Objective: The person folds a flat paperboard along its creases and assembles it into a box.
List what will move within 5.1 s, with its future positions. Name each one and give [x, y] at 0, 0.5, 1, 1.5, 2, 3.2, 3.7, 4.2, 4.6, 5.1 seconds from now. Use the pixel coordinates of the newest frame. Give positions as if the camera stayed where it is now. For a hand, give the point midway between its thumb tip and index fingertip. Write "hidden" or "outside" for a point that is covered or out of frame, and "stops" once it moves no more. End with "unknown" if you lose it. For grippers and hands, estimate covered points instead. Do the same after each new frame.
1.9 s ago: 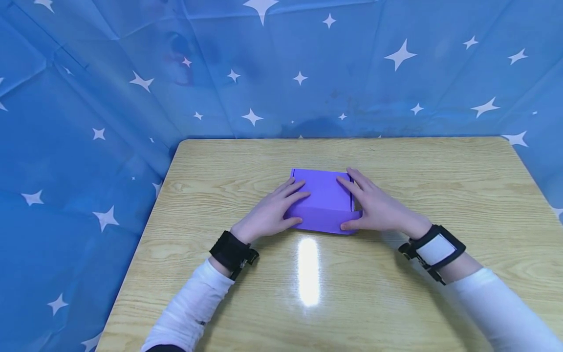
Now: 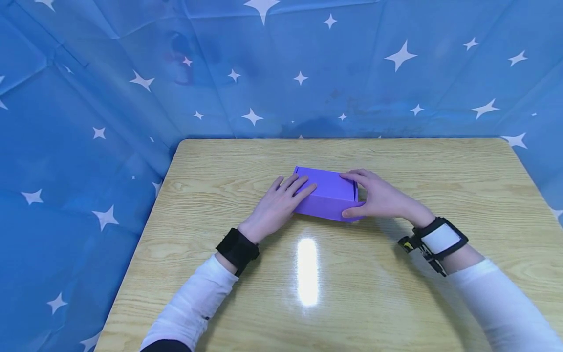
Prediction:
left hand: [304, 194] [303, 197] [302, 197] [301, 194] [298, 189] [283, 183] [282, 186] [284, 184] stops
right hand: [339, 194] [339, 210] [342, 207] [344, 202] [344, 197] [358, 189] [365, 191] [363, 190] [360, 189] [359, 186]

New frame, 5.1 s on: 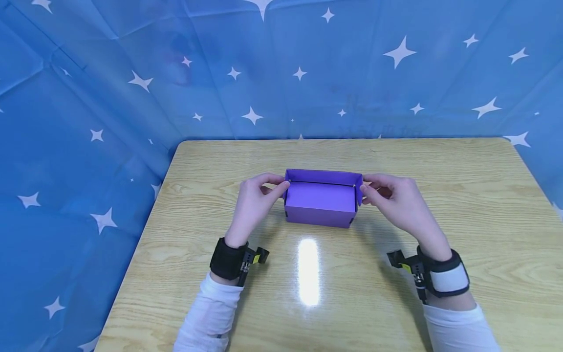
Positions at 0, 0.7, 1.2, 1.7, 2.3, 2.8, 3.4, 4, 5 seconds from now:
left hand: [287, 183] [287, 183] [288, 183] [288, 184] [287, 184] [287, 186] [293, 184] [296, 189] [295, 193]
right hand: [360, 183] [359, 182] [359, 182] [358, 183] [356, 183] [357, 183] [344, 186] [340, 193] [339, 197]

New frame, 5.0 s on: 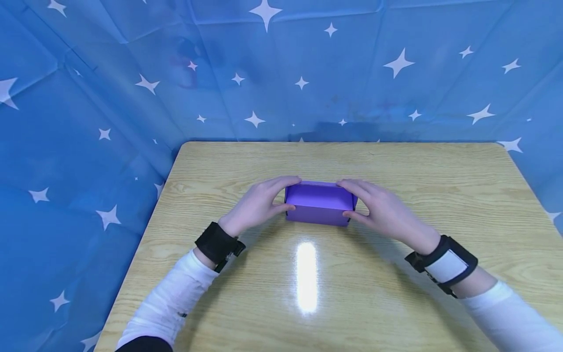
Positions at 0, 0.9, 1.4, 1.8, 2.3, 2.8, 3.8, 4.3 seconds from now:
left hand: [296, 194] [296, 198] [296, 200] [295, 202] [295, 191] [289, 183] [294, 188] [300, 195]
right hand: [339, 198] [338, 204] [338, 205] [338, 206] [339, 204] [348, 189] [344, 191] [341, 198]

